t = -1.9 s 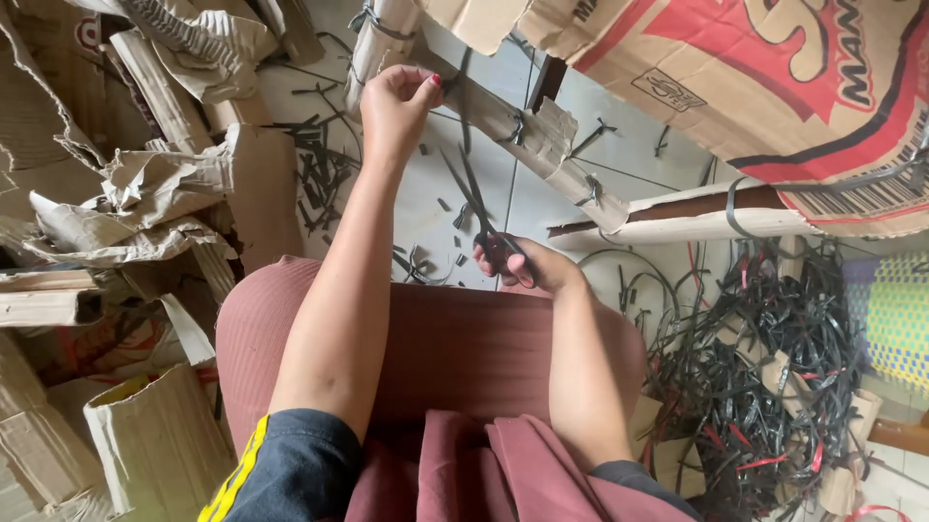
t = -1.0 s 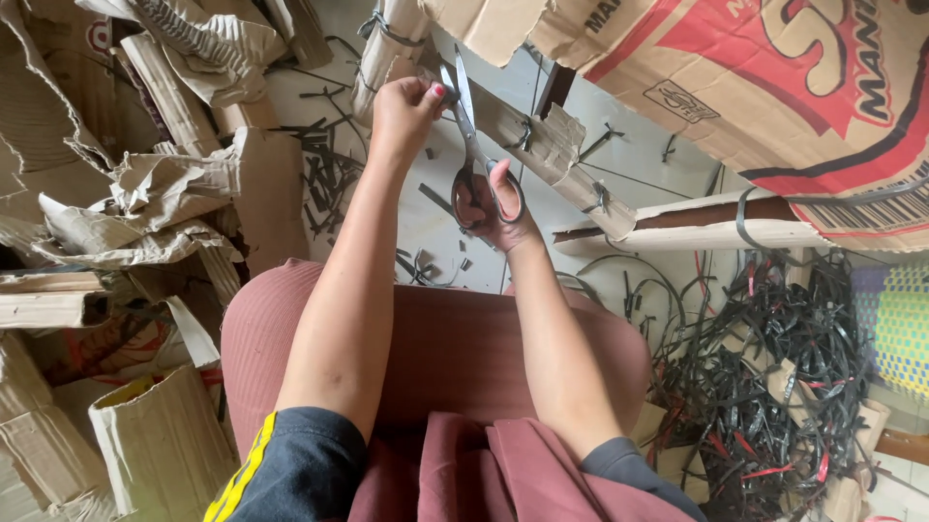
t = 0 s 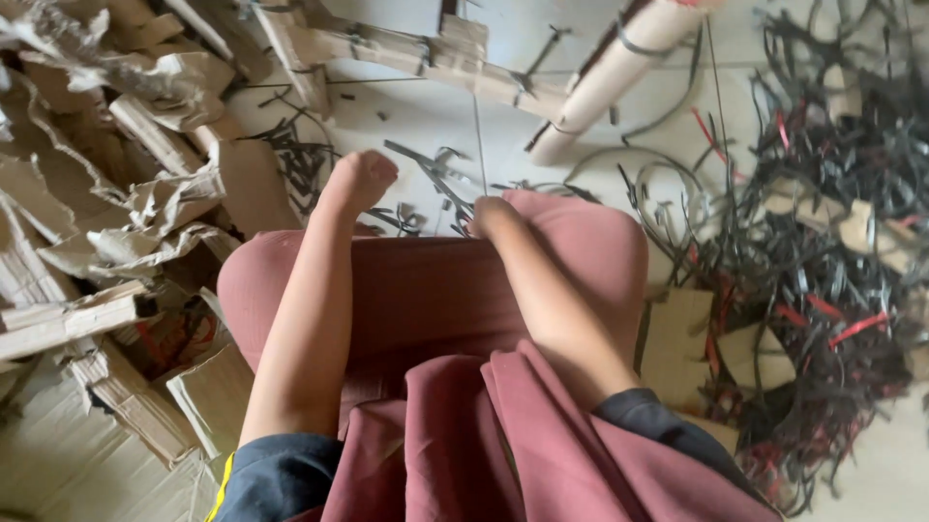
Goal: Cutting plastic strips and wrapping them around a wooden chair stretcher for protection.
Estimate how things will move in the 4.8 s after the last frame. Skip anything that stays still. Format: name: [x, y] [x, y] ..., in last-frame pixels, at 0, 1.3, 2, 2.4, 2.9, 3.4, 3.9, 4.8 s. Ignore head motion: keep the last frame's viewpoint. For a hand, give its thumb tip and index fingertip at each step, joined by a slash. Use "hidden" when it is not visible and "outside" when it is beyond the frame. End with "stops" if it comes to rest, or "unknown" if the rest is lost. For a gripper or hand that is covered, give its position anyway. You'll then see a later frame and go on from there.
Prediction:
large black-handled scissors: [453, 197] [760, 253] [791, 290] outside [719, 180] [556, 188] [586, 198] [689, 202]
long black plastic strip: hidden hidden hidden [823, 256] [660, 170] [556, 166] [543, 202] [557, 197]
left hand: [391, 176]/[395, 170] [475, 232]/[494, 227] [473, 234]/[490, 230] [478, 233]/[496, 229] [493, 232]/[512, 226] [514, 229]/[528, 200] [511, 230]/[520, 209] [489, 214]/[502, 208]
right hand: [468, 227]/[479, 219] [730, 210]/[701, 218] [742, 266]/[757, 271] [874, 238]/[886, 248] [634, 180]/[644, 188] [511, 219]/[526, 215] [527, 215]/[542, 214] [616, 187]/[630, 197]

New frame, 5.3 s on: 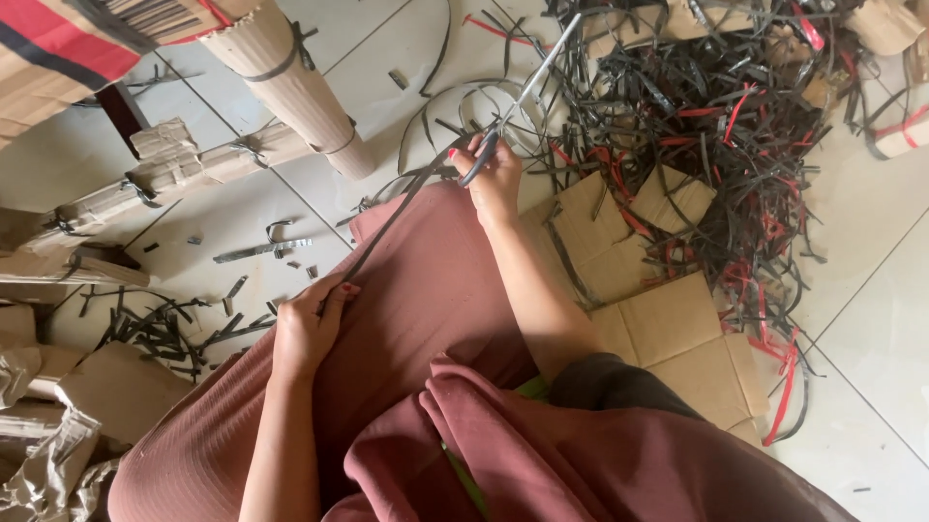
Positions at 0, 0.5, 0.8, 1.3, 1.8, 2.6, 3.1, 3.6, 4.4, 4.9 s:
large black-handled scissors: [511, 112] [394, 149] [329, 160] [320, 177] [320, 183] [276, 212] [273, 207] [271, 204] [263, 198] [271, 194]
long black plastic strip: [389, 222] [261, 230] [187, 221] [191, 256] [158, 279] [162, 274] [158, 229] [109, 262] [94, 214] [127, 208]
left hand: [346, 284]/[349, 275] [198, 282]/[200, 259] [174, 296]/[158, 263] [247, 262]/[247, 235] [212, 264]/[203, 229] [188, 274]/[181, 237] [242, 265]/[223, 223] [197, 273]/[186, 235] [222, 266]/[208, 227] [190, 271]/[232, 225]
right hand: [450, 150]/[467, 146] [338, 200]/[358, 193] [273, 212]/[287, 203] [264, 235]/[281, 216] [256, 232]/[275, 226] [288, 269]/[287, 260] [273, 255]/[278, 246] [276, 252]/[266, 237] [265, 263]/[275, 251] [270, 257]/[284, 256]

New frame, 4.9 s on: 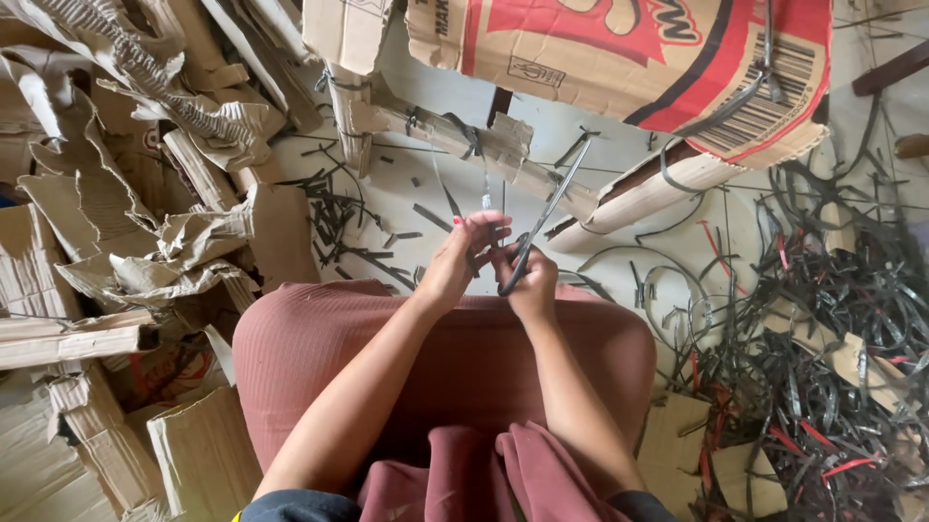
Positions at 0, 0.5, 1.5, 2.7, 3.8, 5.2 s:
large black-handled scissors: [541, 219] [534, 219] [523, 216] [569, 223] [549, 230] [540, 219]
long black plastic strip: [462, 145] [457, 131] [438, 119] [511, 160] [444, 123] [443, 222]
left hand: [455, 215]/[500, 212] [451, 213]/[489, 204] [428, 203]/[452, 241] [504, 259]/[523, 263] [468, 227]/[499, 241] [476, 230]/[509, 220]
right hand: [492, 251]/[501, 259] [484, 250]/[494, 246] [474, 257]/[478, 253] [512, 252]/[515, 265] [487, 266]/[491, 267] [496, 268]/[507, 282]

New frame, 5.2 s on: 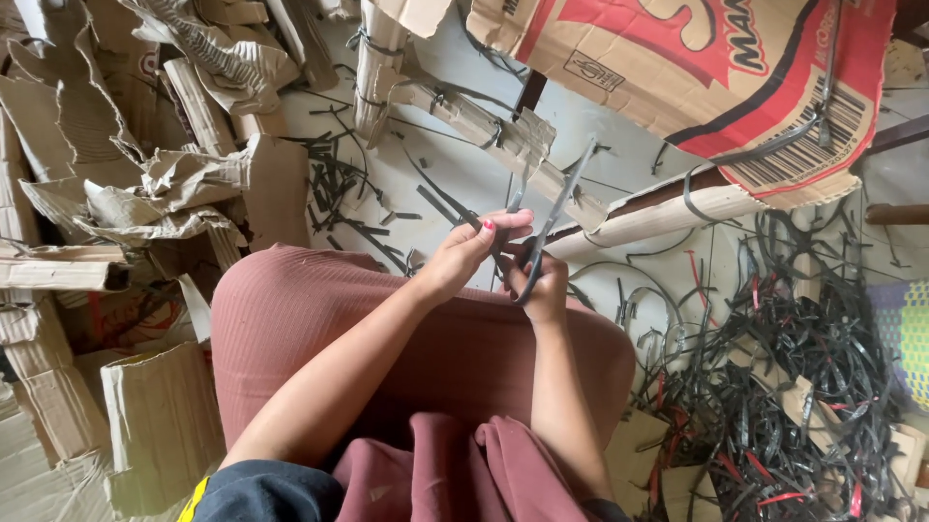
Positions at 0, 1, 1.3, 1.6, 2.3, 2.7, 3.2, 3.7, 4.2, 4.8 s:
large black-handled scissors: [552, 220] [548, 216] [543, 216] [546, 217] [502, 232] [504, 234] [559, 225] [548, 217] [501, 223] [522, 176]
long black plastic strip: [457, 207] [455, 209] [451, 210] [454, 205] [460, 133] [492, 140] [466, 145] [487, 152] [410, 196] [442, 185]
left hand: [492, 220]/[526, 216] [489, 221]/[520, 209] [486, 222]/[515, 211] [495, 223]/[525, 216] [504, 236]/[513, 231] [502, 230]/[525, 233] [489, 216]/[524, 205] [501, 226]/[530, 213] [362, 116]/[381, 125] [386, 124]/[414, 125]
right hand: [500, 262]/[509, 278] [498, 261]/[495, 259] [486, 258]/[491, 281] [487, 250]/[491, 271] [494, 253]/[503, 262] [500, 253]/[498, 269] [505, 247]/[507, 239] [494, 240]/[492, 255] [466, 275]/[473, 277] [474, 222]/[479, 226]

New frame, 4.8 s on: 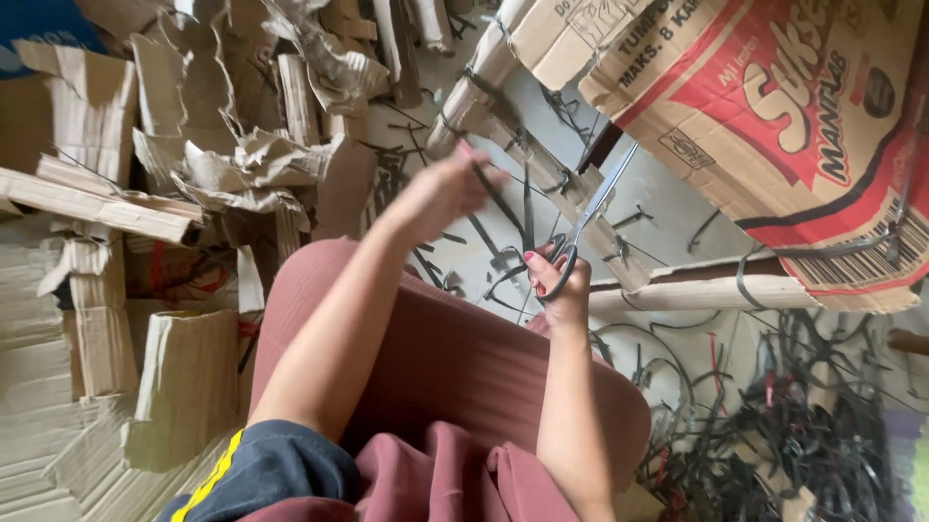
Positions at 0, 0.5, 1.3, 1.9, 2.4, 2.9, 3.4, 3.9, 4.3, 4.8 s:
large black-handled scissors: [582, 222] [579, 225] [593, 238] [569, 243] [579, 249] [567, 242] [569, 245] [548, 244] [522, 254] [508, 254]
long black plastic strip: [508, 213] [520, 196] [506, 171] [473, 193] [471, 202] [454, 191] [458, 195] [461, 203] [446, 216] [471, 217]
left hand: [479, 148]/[499, 154] [542, 245]/[542, 233] [541, 208]/[543, 189] [438, 124]/[449, 100] [405, 110]/[423, 99] [384, 99]/[400, 99] [382, 96]/[410, 92] [406, 101]/[422, 100] [446, 120]/[461, 118] [481, 149]/[502, 148]
right hand: [527, 253]/[530, 259] [527, 247]/[526, 254] [535, 243]/[531, 255] [513, 269]/[514, 272] [525, 275]/[526, 275] [516, 275]/[519, 275] [518, 273]/[520, 275] [503, 279]/[507, 279] [508, 297]/[489, 277] [543, 311]/[471, 309]

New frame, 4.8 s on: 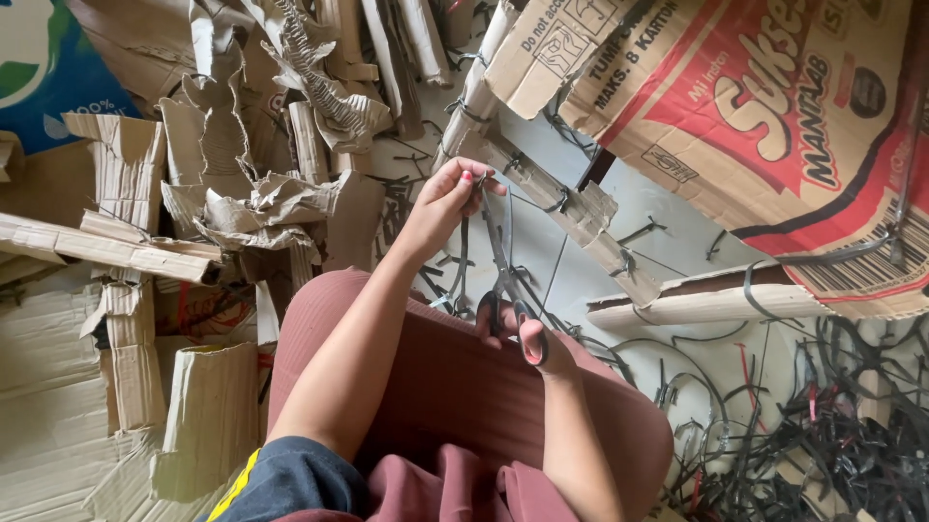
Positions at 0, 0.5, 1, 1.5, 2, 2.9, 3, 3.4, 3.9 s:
large black-handled scissors: [504, 273] [506, 271] [522, 266] [531, 275] [537, 271] [534, 245] [526, 256] [569, 293] [704, 311]
long black plastic strip: [464, 239] [463, 243] [478, 254] [493, 259] [506, 246] [496, 252] [489, 242] [472, 232] [494, 222]
left hand: [470, 173]/[490, 170] [472, 175]/[490, 172] [505, 207]/[505, 213] [501, 212]/[499, 231] [491, 186]/[503, 188] [501, 198]/[506, 206] [479, 184]/[484, 188] [406, 157]/[412, 151] [397, 157]/[404, 152]
right hand: [539, 328]/[472, 329] [540, 325]/[475, 327] [580, 309]/[496, 325] [587, 289]/[529, 341] [529, 304]/[515, 326] [494, 266]/[495, 276] [493, 270]/[493, 279] [516, 297]/[529, 300] [620, 295]/[621, 293]

